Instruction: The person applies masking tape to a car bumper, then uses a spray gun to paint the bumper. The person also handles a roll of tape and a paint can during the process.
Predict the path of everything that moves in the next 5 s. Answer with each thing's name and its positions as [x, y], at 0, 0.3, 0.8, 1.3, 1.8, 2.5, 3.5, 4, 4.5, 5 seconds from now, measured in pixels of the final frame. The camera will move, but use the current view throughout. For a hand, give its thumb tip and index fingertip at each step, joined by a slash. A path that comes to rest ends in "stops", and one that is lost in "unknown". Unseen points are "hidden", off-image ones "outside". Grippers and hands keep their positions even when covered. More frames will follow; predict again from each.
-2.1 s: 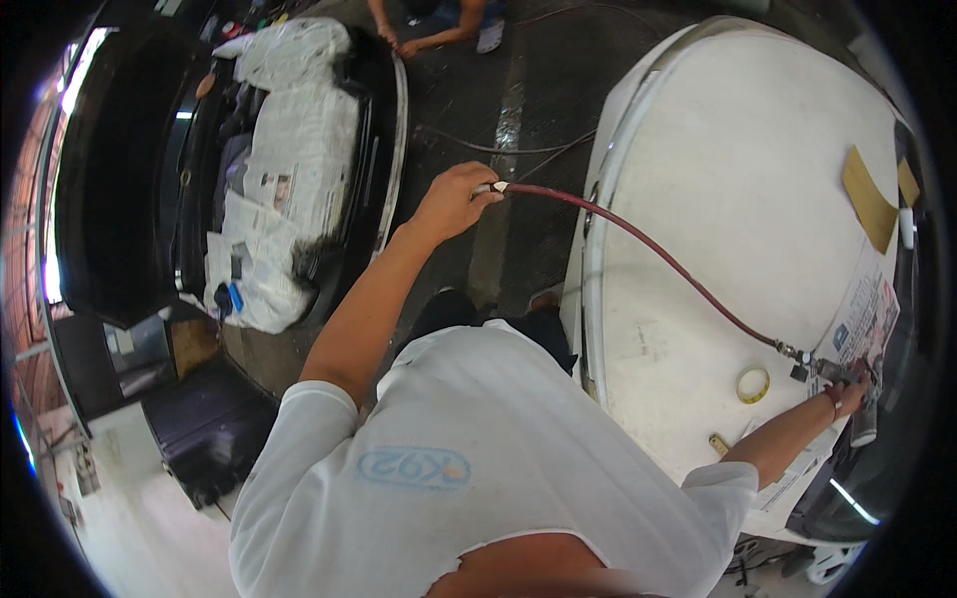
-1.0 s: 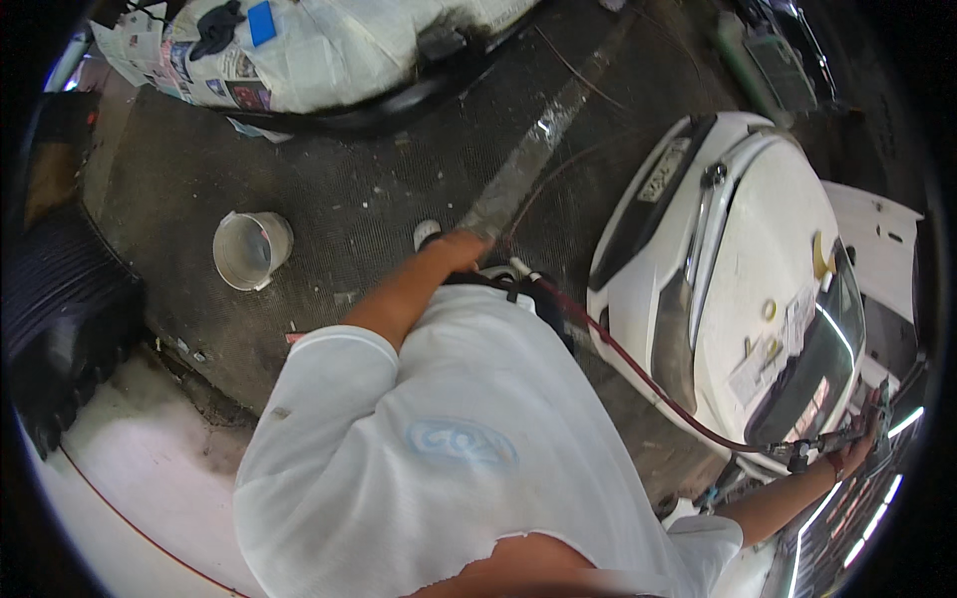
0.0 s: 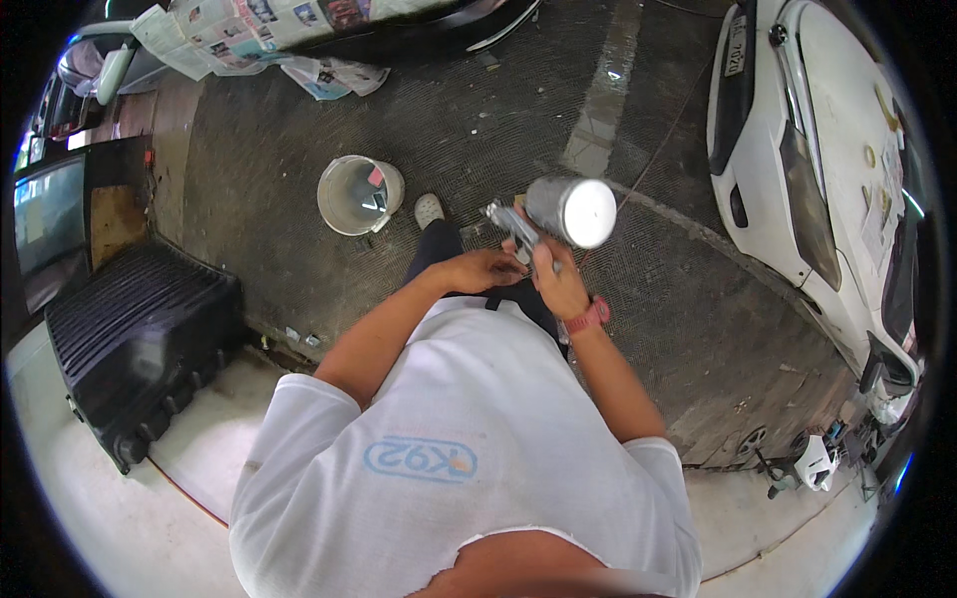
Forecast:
silver spray gun with paint cup: [538, 227] [444, 175] [311, 183] [296, 186] [277, 170] [241, 164] [439, 81] [448, 106] [426, 106] [443, 120]
red air hose: [658, 157] [524, 201] [482, 167] [509, 157] hidden hidden [468, 99] [456, 143] [469, 161] [479, 163]
left hand: [514, 276]/[518, 269] [447, 267]/[463, 259] [371, 240]/[378, 232] [364, 236]/[373, 231] [351, 221]/[361, 213] [311, 208]/[320, 197] [434, 64]/[451, 32] [482, 35]/[493, 12] [376, 59]/[379, 38] [442, 68]/[462, 57]
right hand: [538, 242]/[520, 215] [423, 184]/[421, 198] [293, 202]/[308, 212] [278, 201]/[297, 221] [264, 185]/[276, 195] [231, 180]/[246, 186] [425, 83]/[434, 79] [450, 112]/[436, 105] [425, 109]/[414, 105] [443, 121]/[433, 117]

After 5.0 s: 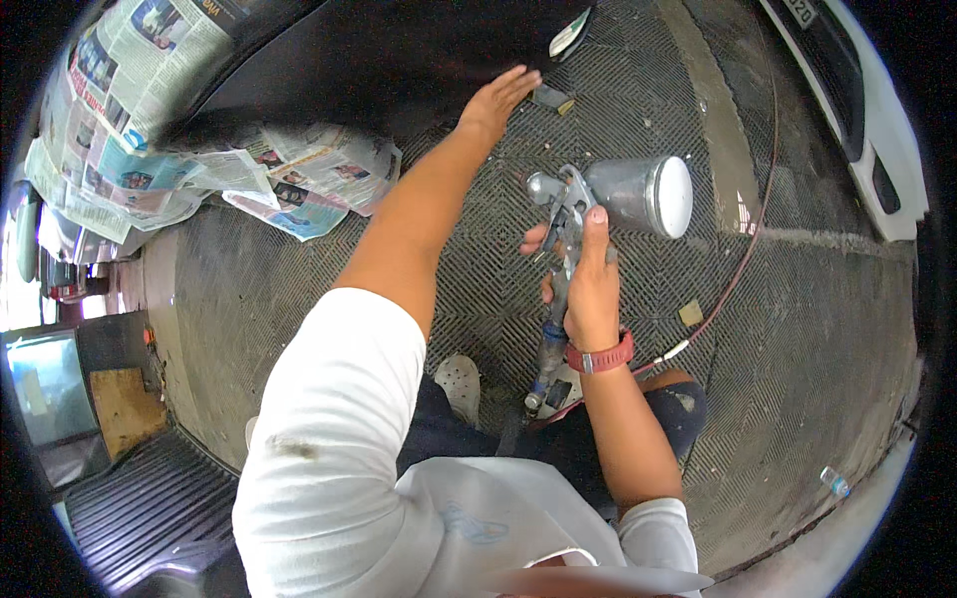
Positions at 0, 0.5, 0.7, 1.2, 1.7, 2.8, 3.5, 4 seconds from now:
silver spray gun with paint cup: [586, 206] [574, 193] [569, 194] [558, 190] [575, 164] [463, 208] [406, 190] [411, 188]
red air hose: [725, 296] [733, 296] [724, 287] [733, 283] [747, 283] [758, 276] [697, 288] [663, 280]
left hand: [494, 120]/[525, 88] [441, 148]/[460, 119] [521, 120]/[524, 75] [444, 104]/[398, 124] [349, 39]/[268, 65] [425, 266]/[458, 246] [451, 291]/[466, 278] [451, 285]/[468, 274]
right hand: [599, 205]/[550, 208] [580, 194]/[531, 212] [580, 199]/[530, 211] [573, 192]/[526, 194] [594, 188]/[539, 153] [451, 239]/[430, 243] [369, 231]/[375, 194] [372, 220]/[384, 233]

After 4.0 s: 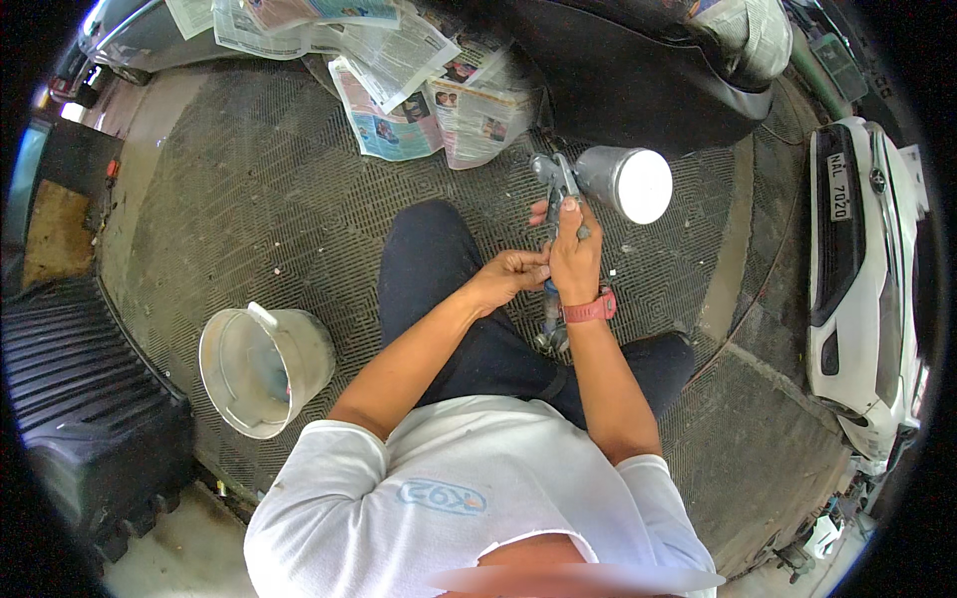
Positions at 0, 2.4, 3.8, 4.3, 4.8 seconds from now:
silver spray gun with paint cup: [576, 184] [544, 181] [643, 229] [727, 252] [729, 217]
red air hose: [736, 329] [729, 311] [748, 332] [743, 346] [759, 336]
right hand: [568, 195]/[542, 204] [522, 201]/[528, 166] [650, 251]/[617, 237] [738, 265]/[704, 241] [742, 237]/[693, 217]

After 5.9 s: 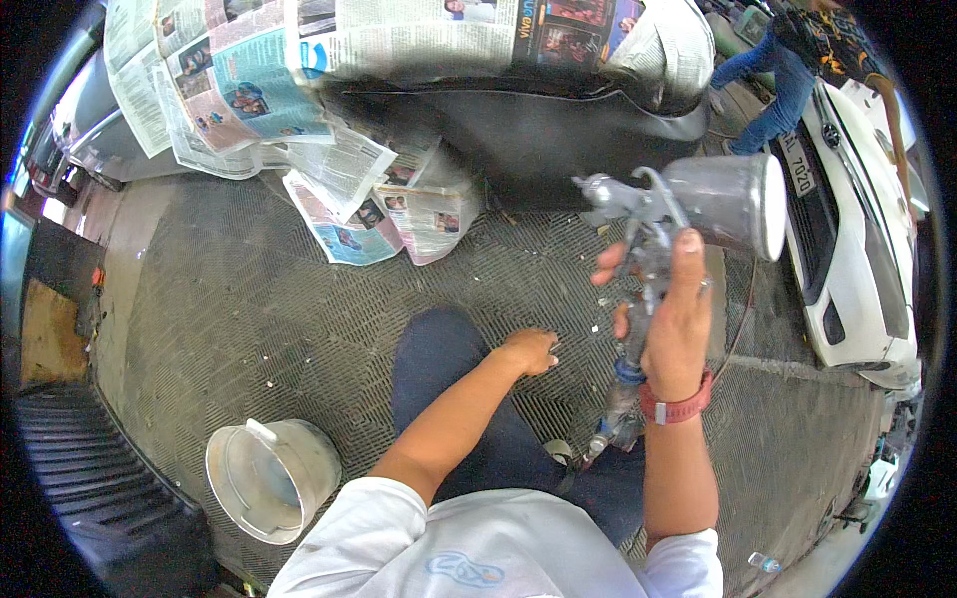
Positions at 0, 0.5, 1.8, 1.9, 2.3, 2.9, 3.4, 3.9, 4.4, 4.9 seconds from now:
silver spray gun with paint cup: [665, 212] [460, 154] [763, 183] [768, 190] [773, 224] [637, 260] [551, 271] [712, 272] [639, 277] [620, 279]
red air hose: [739, 329] [726, 350] [628, 479] [622, 478] [639, 428] [733, 369] stops
left hand: [555, 363]/[551, 342] [561, 353]/[560, 334] [546, 363]/[545, 339] [545, 361]/[544, 337] [538, 358]/[535, 336] [584, 360]/[591, 357] [537, 367]/[543, 359] [469, 351]/[459, 318] [459, 346]/[445, 316] [449, 348]/[436, 320]
right hand: [693, 229]/[625, 233] [470, 165]/[431, 203] [789, 170]/[732, 173] [790, 177]/[742, 180] [788, 214]/[750, 213] [666, 278]/[611, 266] [566, 298]/[551, 263] [715, 277]/[678, 269] [637, 296]/[599, 288] [622, 294]/[588, 294]

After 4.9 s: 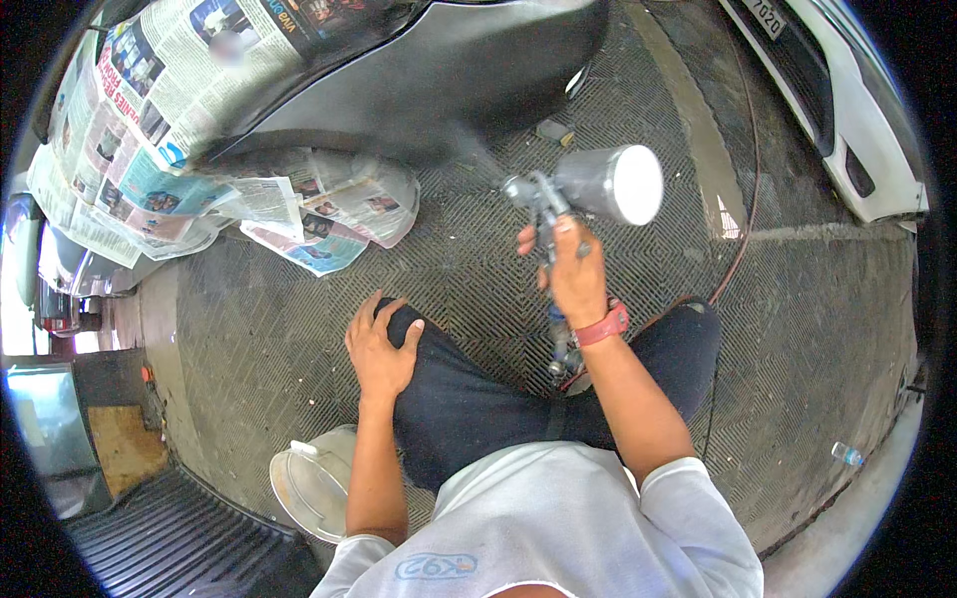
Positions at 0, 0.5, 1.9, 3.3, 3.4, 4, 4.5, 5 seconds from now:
silver spray gun with paint cup: [556, 197] [642, 172] [543, 203] [558, 201] [564, 200] [608, 181] [526, 207] [599, 180]
left hand: [419, 325]/[400, 302] [414, 329]/[393, 305] [399, 342]/[380, 320] [391, 351]/[372, 328] [393, 348]/[376, 325] [397, 346]/[378, 324] [405, 339]/[386, 317] unknown
right hand: [559, 215]/[529, 226] [642, 176]/[605, 181] [547, 213]/[518, 224] [568, 200]/[534, 214] [572, 200]/[538, 217] [618, 183]/[580, 192] [522, 222]/[501, 239] [603, 188]/[569, 204]

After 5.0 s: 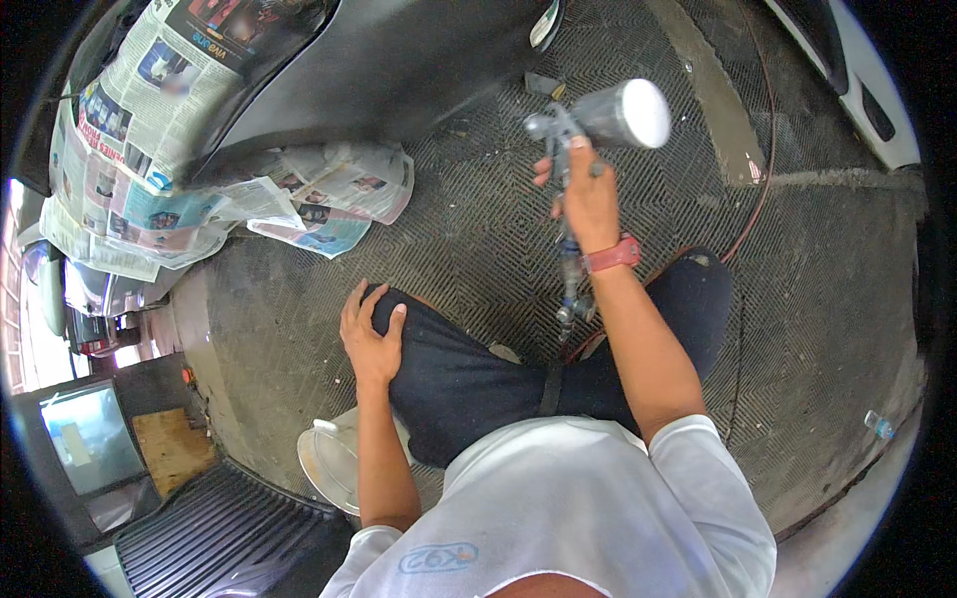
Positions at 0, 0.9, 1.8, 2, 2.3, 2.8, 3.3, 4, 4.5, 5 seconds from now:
silver spray gun with paint cup: [571, 129] [447, 174] [503, 122] [399, 174] [409, 149] [424, 117] [224, 198] [351, 85] outside [265, 90]
red air hose: [754, 217] [736, 218] [717, 213] [697, 213] [679, 216] [677, 228] [716, 217] [396, 389] [407, 376] [350, 392]
white plastic bucket: [332, 462] [332, 462] [332, 462] [332, 462] [332, 462] [332, 462] [332, 462] [362, 458] [358, 450] [354, 443]
right hand: [574, 136]/[544, 158] [450, 196]/[440, 210] [510, 143]/[489, 156] [400, 202]/[402, 212] [419, 176]/[411, 192] [434, 140]/[423, 161] [216, 231]/[236, 222] [352, 75]/[357, 112] outside/[414, 18] [229, 95]/[302, 104]

